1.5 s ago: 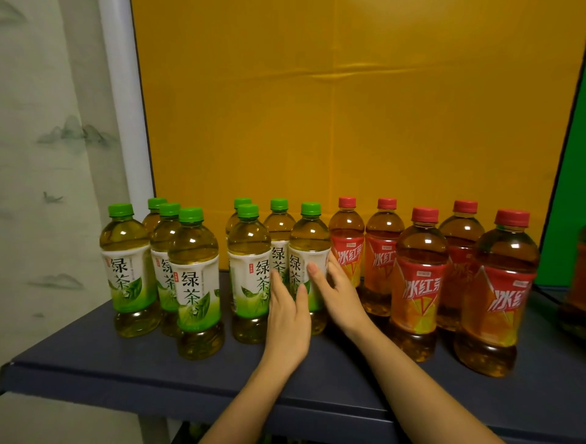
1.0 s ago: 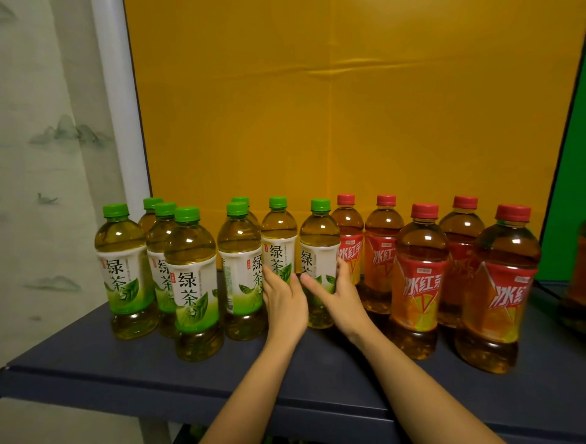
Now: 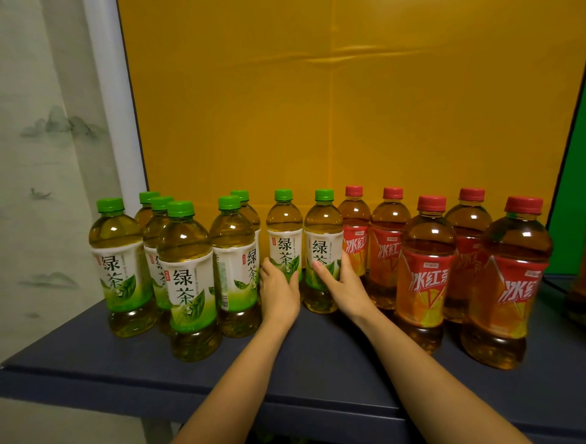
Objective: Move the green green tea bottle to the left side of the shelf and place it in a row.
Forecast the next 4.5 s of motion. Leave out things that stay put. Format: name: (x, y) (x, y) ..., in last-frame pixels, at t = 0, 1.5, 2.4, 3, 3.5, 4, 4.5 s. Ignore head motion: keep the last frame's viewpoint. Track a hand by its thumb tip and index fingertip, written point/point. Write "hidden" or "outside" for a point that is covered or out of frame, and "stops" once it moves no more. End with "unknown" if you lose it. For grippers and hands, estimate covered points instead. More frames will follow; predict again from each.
green tea bottle: (322, 252) (312, 214) stops
green tea bottle: (285, 247) (267, 225) stops
green tea bottle: (234, 267) (224, 266) (322, 269) stops
green tea bottle: (188, 281) (188, 278) (251, 276) (279, 265) stops
green tea bottle: (156, 265) (156, 265) (156, 265) (156, 265) (156, 265) (162, 262) (174, 257)
green tea bottle: (248, 218) (248, 218) (248, 218) (248, 218) (248, 218) (248, 218) (245, 246)
left hand: (295, 271)/(267, 256) (207, 312)/(173, 274) (259, 315)/(247, 276) (289, 304)/(268, 265) (226, 291)/(217, 286) (187, 307)/(157, 268) (200, 296)/(174, 258)
right hand: (313, 261)/(325, 241) (224, 297)/(239, 262) (294, 290)/(335, 265) (303, 299)/(324, 266) (323, 288)/(341, 259) (209, 285)/(230, 245) (228, 277)/(260, 254)

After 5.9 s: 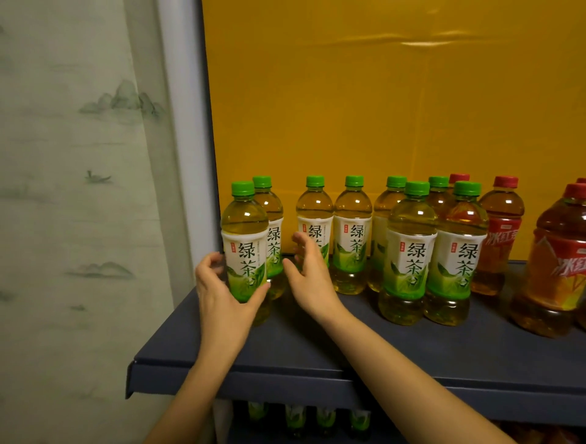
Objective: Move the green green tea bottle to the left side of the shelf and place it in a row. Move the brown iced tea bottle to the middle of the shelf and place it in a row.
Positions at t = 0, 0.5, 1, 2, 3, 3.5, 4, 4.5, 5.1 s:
green tea bottle: (245, 252) (232, 252) (234, 252) (313, 247) (312, 247) (312, 247) hidden hidden hidden
green tea bottle: (269, 233) (266, 238) (327, 249) (359, 251) (358, 251) (358, 251) hidden hidden hidden
left hand: (267, 284)/(223, 253) (253, 279)/(229, 261) (256, 282)/(236, 262) (331, 280)/(301, 257) (358, 273)/(357, 261) outside outside outside outside
right hand: (281, 259)/(292, 229) (252, 270)/(271, 242) (311, 282)/(335, 249) (345, 281)/(379, 241) (468, 291)/(465, 280) outside outside outside outside

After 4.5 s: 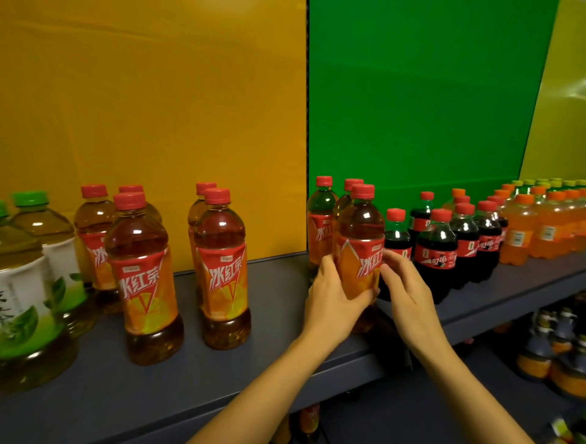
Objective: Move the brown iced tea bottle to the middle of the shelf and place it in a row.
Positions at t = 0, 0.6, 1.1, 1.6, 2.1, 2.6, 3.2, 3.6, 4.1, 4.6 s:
red-label iced tea bottle: (222, 269) (222, 269) (222, 269) (222, 269) (222, 269) (222, 269) (221, 268) (270, 260) (297, 247) (302, 245)
red-label iced tea bottle: (360, 256) (289, 248) (281, 236) (284, 236) (287, 235) (282, 216) stops
red-label iced tea bottle: (344, 209) (344, 209) (344, 209) (344, 209) (344, 209) (352, 242) (347, 243) (344, 242) (338, 240) (337, 240)
red-label iced tea bottle: (321, 224) (321, 224) (321, 224) (323, 229) (318, 229) (319, 197) stops
left hand: (380, 286)/(345, 255) (304, 272)/(272, 246) (295, 257)/(268, 235) (297, 256)/(273, 236) (300, 254)/(275, 233) (277, 275)/(282, 265) (248, 304)/(215, 269) (294, 292)/(263, 261) (321, 274)/(286, 248) (325, 275)/(288, 245)
right hand: (380, 263)/(373, 247) (323, 259)/(318, 230) (332, 168)/(330, 161) (346, 211)/(317, 207) (321, 204)/(312, 203) (339, 186)/(336, 188) (329, 269)/(358, 214) (329, 271)/(350, 238) (325, 277)/(342, 241) (324, 279)/(339, 240)

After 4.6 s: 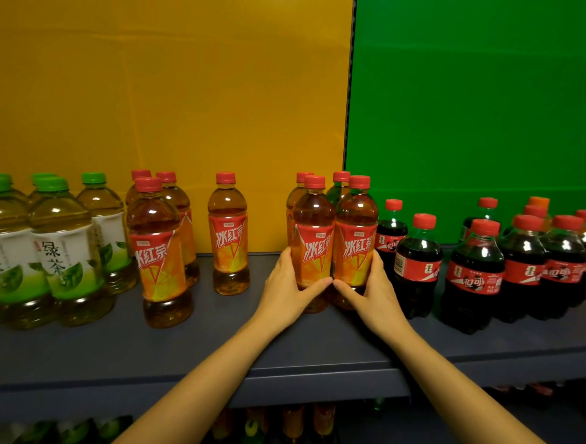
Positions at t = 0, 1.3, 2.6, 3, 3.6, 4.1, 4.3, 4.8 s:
red-label iced tea bottle: (135, 192) (135, 192) (135, 192) (135, 192) (134, 221) (140, 220) stops
red-label iced tea bottle: (179, 220) (179, 220) (179, 220) (179, 220) (179, 220) (168, 225) (174, 227) (161, 239)
red-label iced tea bottle: (158, 253) (164, 256) (229, 232) (223, 233) stops
red-label iced tea bottle: (229, 233) (249, 233) (267, 230) (269, 231) (263, 229) (262, 195) stops
left hand: (330, 277)/(300, 241) (187, 292)/(166, 264) (245, 260)/(221, 244) (186, 234)/(183, 239) (159, 244)/(132, 226) (155, 239)/(134, 230) (158, 240)/(133, 231) (170, 240)/(131, 229)
right hand: (331, 281)/(357, 243) (230, 262)/(266, 236) (247, 257)/(286, 235) (248, 255)/(278, 236) (239, 266)/(272, 237) (150, 242)/(188, 215) (152, 238)/(190, 220) (137, 251)/(176, 222)

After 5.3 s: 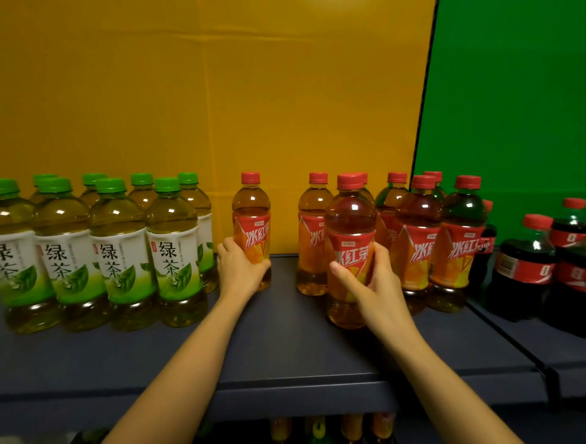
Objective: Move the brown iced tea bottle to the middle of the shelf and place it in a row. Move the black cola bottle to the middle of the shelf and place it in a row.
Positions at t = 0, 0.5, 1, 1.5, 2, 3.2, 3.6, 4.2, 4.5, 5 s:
red-label iced tea bottle: (252, 231) (263, 245) (317, 256) (326, 248) (325, 246) (332, 248) stops
red-label iced tea bottle: (350, 251) (363, 249) (371, 249) stops
small cola bottle: (485, 244) (485, 244) (485, 244) (485, 244) (485, 244) (485, 244) (498, 245) (479, 243) (481, 243) (488, 244)
small cola bottle: (525, 268) (525, 268) (525, 268) (525, 268) (525, 268) (513, 266) (508, 257) (516, 247) stops
left hand: (268, 259)/(234, 240) (284, 271)/(252, 242) (332, 281)/(305, 244) (339, 275)/(310, 236) (335, 271)/(320, 235) (513, 301)/(500, 272) (501, 271)/(469, 253) (489, 271)/(450, 245) (485, 274)/(452, 248) (491, 276)/(450, 243)
right hand: (330, 264)/(353, 234) (343, 260)/(369, 234) (355, 280)/(392, 240) (357, 279)/(391, 239) (354, 276)/(390, 239) (505, 280)/(526, 246) (498, 270)/(517, 240) (502, 258)/(524, 234) (501, 256)/(517, 237) (496, 256)/(524, 241)

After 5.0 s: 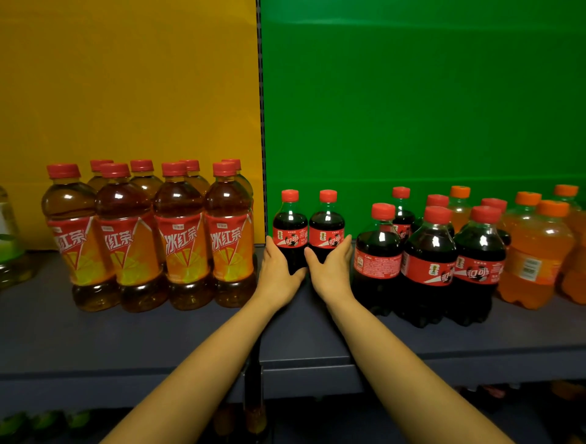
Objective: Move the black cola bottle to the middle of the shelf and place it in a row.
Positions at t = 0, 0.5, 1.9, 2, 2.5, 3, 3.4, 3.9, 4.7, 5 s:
small cola bottle: (290, 235) (289, 206) stops
small cola bottle: (326, 235) (332, 221) stops
small cola bottle: (377, 261) (377, 261) (328, 262) (322, 260) (307, 259) (291, 256) (291, 253) (288, 242) stops
small cola bottle: (428, 266) (428, 266) (379, 260) (372, 258) (357, 256) (337, 253) (334, 251) (345, 236) stops
small cola bottle: (401, 218) (401, 218) (401, 218) (401, 218) (401, 218) (401, 218) (401, 218) (401, 218) (395, 229) (392, 231)
small cola bottle: (431, 209) (431, 209) (431, 209) (431, 209) (431, 209) (431, 209) (431, 209) (431, 209) (437, 240) (437, 239)
left hand: (306, 269)/(276, 235) (370, 291)/(335, 239) (346, 293)/(312, 246) (337, 295)/(313, 246) (331, 292)/(295, 246) (310, 285)/(286, 248) (310, 282)/(282, 239) (360, 243)/(360, 228) (414, 217)/(399, 202) (407, 223)/(392, 206)
right hand: (305, 249)/(348, 232) (385, 288)/(389, 252) (361, 282)/(392, 245) (354, 282)/(381, 247) (343, 285)/(366, 245) (326, 282)/(345, 238) (323, 280)/(342, 241) (399, 220)/(394, 203) (444, 236)/(427, 221) (439, 237)/(425, 221)

